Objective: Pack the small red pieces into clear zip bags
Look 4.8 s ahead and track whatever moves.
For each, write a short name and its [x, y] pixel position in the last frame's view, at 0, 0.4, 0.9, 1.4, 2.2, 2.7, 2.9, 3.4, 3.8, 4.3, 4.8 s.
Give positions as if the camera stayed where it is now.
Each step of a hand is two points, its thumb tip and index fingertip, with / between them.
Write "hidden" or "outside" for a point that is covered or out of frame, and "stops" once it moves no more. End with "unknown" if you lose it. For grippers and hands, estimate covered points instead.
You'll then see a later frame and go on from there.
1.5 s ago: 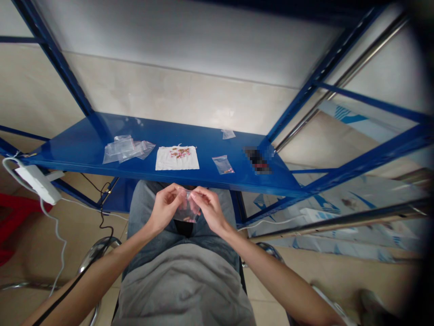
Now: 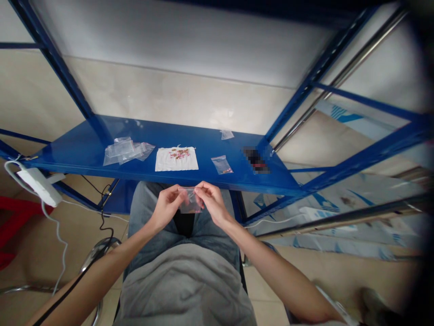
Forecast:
clear zip bag with red pieces: [190, 200] [184, 200] [185, 203] [188, 203] [194, 201] [221, 172] [221, 165] stops
clear zip bag: hidden hidden hidden hidden hidden hidden hidden hidden [127, 147] [123, 139] [167, 193]
left hand: [187, 191]/[187, 199] [181, 187]/[183, 198] [186, 192]/[185, 201] [186, 192]/[186, 201] [189, 193]/[188, 203] [190, 200]/[185, 212] [189, 200]/[185, 210] [188, 214]/[189, 213] unknown
right hand: [196, 188]/[196, 194] [195, 189]/[198, 196] [191, 193]/[193, 200] [193, 190]/[193, 200] [198, 186]/[193, 192] [224, 159]/[220, 162] [226, 149]/[227, 145] [136, 142]/[141, 142] [133, 140]/[138, 142] [135, 140]/[136, 141] [181, 196]/[181, 196]

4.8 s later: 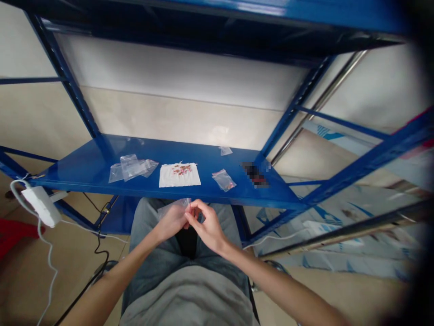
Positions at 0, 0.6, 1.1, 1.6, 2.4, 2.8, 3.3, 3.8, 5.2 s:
clear zip bag: [173, 209] [191, 210] hidden hidden hidden [173, 207] [175, 212] [177, 213] [173, 210]
left hand: [192, 214]/[191, 223] [199, 215]/[202, 209] [185, 216]/[191, 210] [184, 231]/[190, 227] [190, 236]/[197, 230] [183, 205]/[183, 205] [187, 199]/[188, 202] [189, 201]/[190, 204] [185, 197]/[184, 200]
right hand: [188, 212]/[187, 212] [199, 210]/[190, 210] [192, 224]/[181, 217] [189, 242]/[181, 237] [189, 239]/[184, 237] [190, 212]/[177, 205] [192, 165]/[190, 166] [192, 168]/[191, 170] [187, 169]/[187, 170]

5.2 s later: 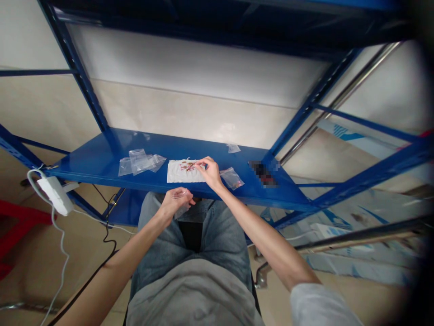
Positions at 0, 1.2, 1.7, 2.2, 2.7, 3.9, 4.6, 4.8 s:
clear zip bag: [181, 206] [183, 206] [181, 205] [181, 205] [181, 203] [195, 209] [207, 209] [200, 203]
left hand: [193, 194]/[192, 197] [195, 197]/[193, 199] [195, 197]/[193, 198] [195, 195]/[193, 197] [195, 196]/[192, 198] [203, 218]/[199, 215] [213, 223]/[213, 223] [210, 214]/[209, 214]
right hand: [195, 166]/[195, 166] [197, 164]/[197, 166] [185, 185]/[186, 185] [196, 162]/[196, 163] [195, 162]/[194, 163] [195, 208]/[196, 209] [215, 200]/[214, 198] [210, 205]/[210, 200]

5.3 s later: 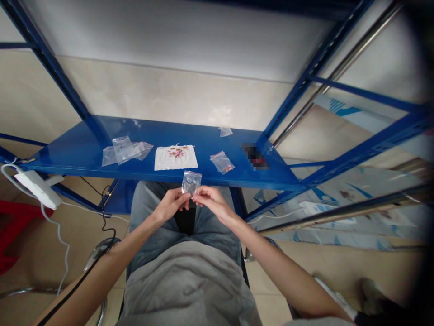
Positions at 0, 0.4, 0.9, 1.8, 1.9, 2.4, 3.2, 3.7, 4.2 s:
clear zip bag: [191, 184] [188, 184] [188, 184] [188, 191] [187, 193] [191, 201] [195, 205] [191, 200] [187, 195]
left hand: [193, 194]/[192, 201] [193, 195]/[192, 201] [194, 195]/[193, 201] [188, 189]/[190, 189] [187, 187]/[189, 191] [188, 190]/[190, 200] [194, 194]/[194, 201] [189, 188]/[189, 195] [182, 184]/[184, 191]
right hand: [194, 197]/[195, 197] [195, 193]/[196, 195] [197, 191]/[199, 192] [194, 197]/[197, 197] [192, 198]/[195, 198] [198, 190]/[198, 197] [196, 193]/[198, 200] [195, 190]/[197, 199] [198, 189]/[198, 190]

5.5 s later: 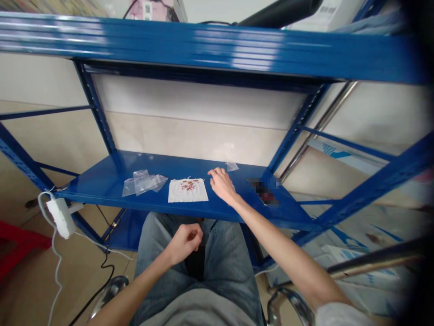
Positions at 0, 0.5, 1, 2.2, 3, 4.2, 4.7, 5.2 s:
clear zip bag: hidden [140, 177] [140, 163] [201, 236] hidden [189, 227] [186, 226] [184, 224]
right hand: [212, 180]/[208, 176] [140, 181]/[143, 175] [144, 166]/[142, 168] [204, 231]/[199, 231] [197, 248]/[189, 246] [207, 211]/[200, 205] [198, 181]/[197, 182] [199, 181]/[198, 182]

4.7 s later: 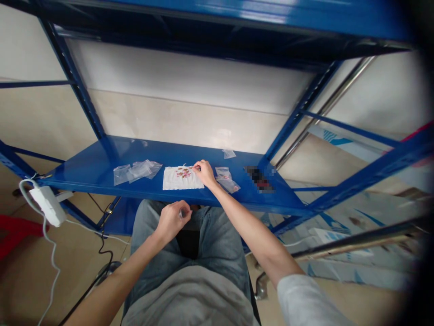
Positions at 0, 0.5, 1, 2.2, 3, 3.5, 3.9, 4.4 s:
right hand: [194, 169]/[193, 170] [195, 170]/[194, 171] [184, 181]/[185, 181] [188, 166]/[189, 167] [176, 186]/[179, 188] [186, 174]/[186, 177] [187, 176]/[189, 177] [177, 189]/[177, 189]

